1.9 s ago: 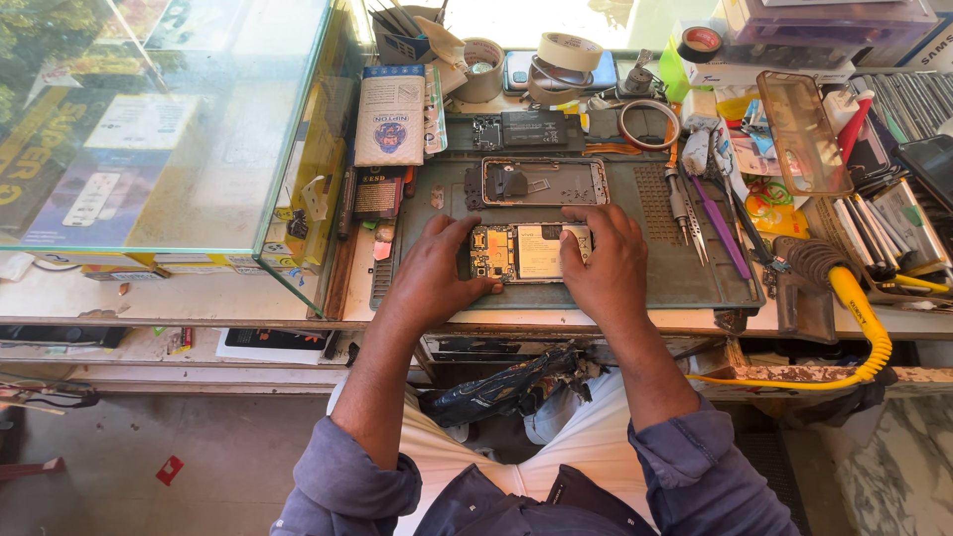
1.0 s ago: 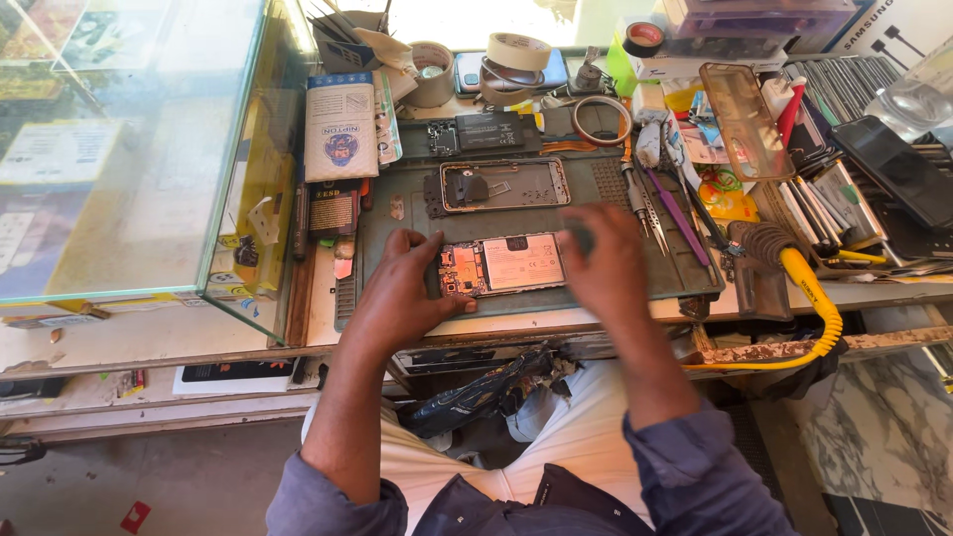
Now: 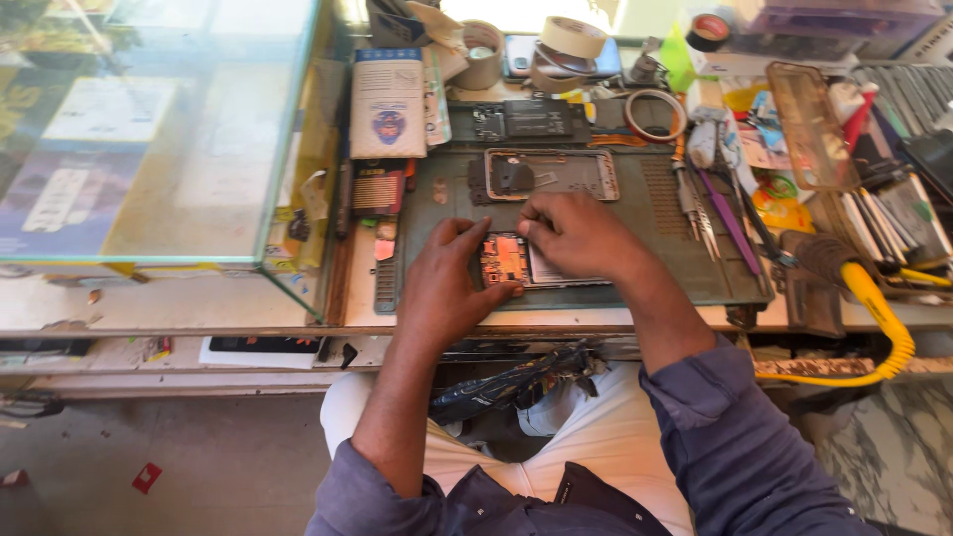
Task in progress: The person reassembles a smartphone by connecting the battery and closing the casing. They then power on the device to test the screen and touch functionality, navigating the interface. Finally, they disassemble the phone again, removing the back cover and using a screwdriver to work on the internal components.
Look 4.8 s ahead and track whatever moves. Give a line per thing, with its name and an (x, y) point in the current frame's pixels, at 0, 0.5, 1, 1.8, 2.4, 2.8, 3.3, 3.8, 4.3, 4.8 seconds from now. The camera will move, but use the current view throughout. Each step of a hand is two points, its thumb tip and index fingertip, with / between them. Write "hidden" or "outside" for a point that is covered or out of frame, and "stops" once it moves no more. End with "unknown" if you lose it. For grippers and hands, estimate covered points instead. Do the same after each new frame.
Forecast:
thin metal pry tool: (746, 208) (746, 208) (746, 208) (746, 208) (746, 208) (746, 208) (746, 208) (746, 208) (752, 199) (794, 155)
left hand: (514, 290)/(484, 219) (516, 292)/(485, 219) (515, 290)/(498, 231) (515, 288)/(506, 248) (518, 288)/(508, 251) (517, 289)/(508, 250) (523, 288)/(505, 227) (483, 259)/(481, 217) (520, 297)/(502, 214) (519, 295)/(500, 219)
right hand: (522, 230)/(528, 225) (518, 229)/(524, 221) (518, 227)/(523, 222) (517, 225)/(522, 222) (525, 233)/(526, 224) (526, 226)/(531, 223) (547, 222)/(550, 227) (706, 230)/(709, 224) (763, 230)/(755, 214) (775, 203)/(773, 173)

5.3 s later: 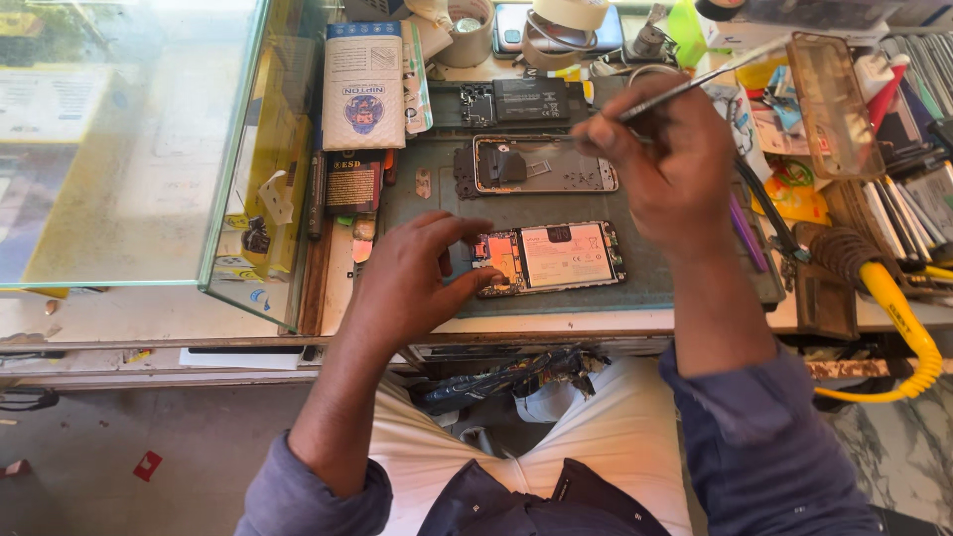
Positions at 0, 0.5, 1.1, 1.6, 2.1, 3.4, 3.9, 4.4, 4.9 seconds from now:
thin metal pry tool: (688, 86) (568, 65) (543, 116) (537, 104) (539, 118) (534, 133) stops
left hand: (495, 286)/(485, 231) (492, 219)/(483, 210) (496, 216)/(491, 212) (489, 215)/(493, 215) (489, 220)/(493, 219) (489, 225)/(492, 225) stops
right hand: (599, 128)/(615, 115) (585, 43)/(582, 57) (555, 177)/(543, 178) (535, 185)/(523, 189) (533, 205)/(525, 203) (522, 215)/(526, 210) stops

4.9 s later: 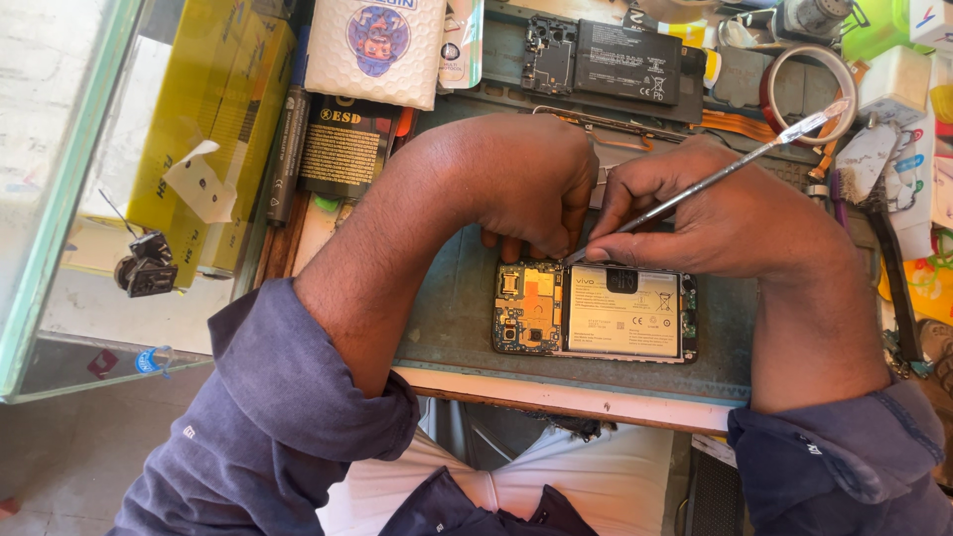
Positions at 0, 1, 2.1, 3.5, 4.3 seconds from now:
thin metal pry tool: (710, 179) (706, 183) (738, 170) (733, 181) (702, 195)
right hand: (601, 259)/(606, 244) (599, 259)/(608, 244) (621, 247)/(625, 230) (618, 263)/(619, 250) (600, 277)/(607, 261)

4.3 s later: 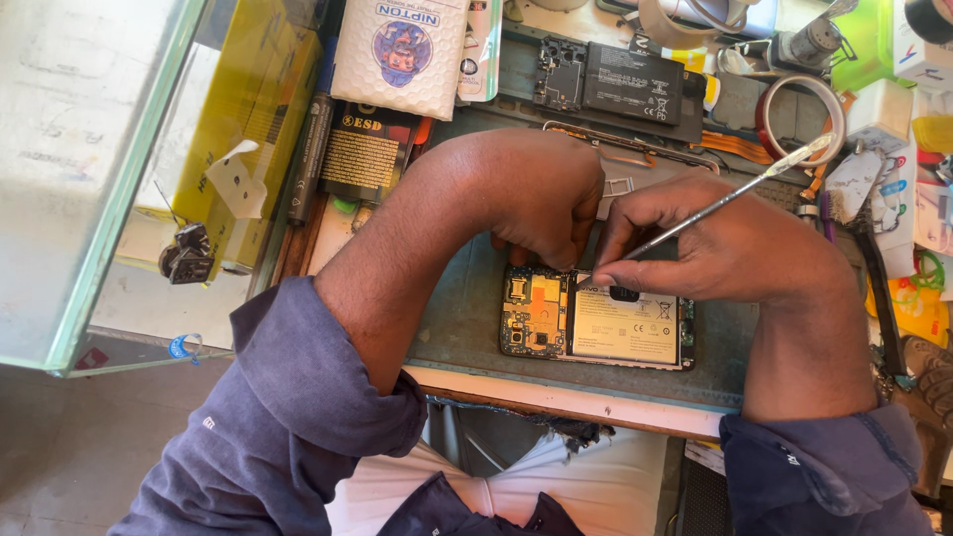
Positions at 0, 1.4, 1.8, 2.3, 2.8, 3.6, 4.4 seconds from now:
thin metal pry tool: (706, 210) (699, 208) stops
left hand: (558, 267)/(556, 261) (554, 266)/(561, 261) (553, 267)/(564, 261) (552, 268)/(566, 263) (557, 287)/(575, 264) (563, 276)/(583, 263) (563, 284)/(576, 269)

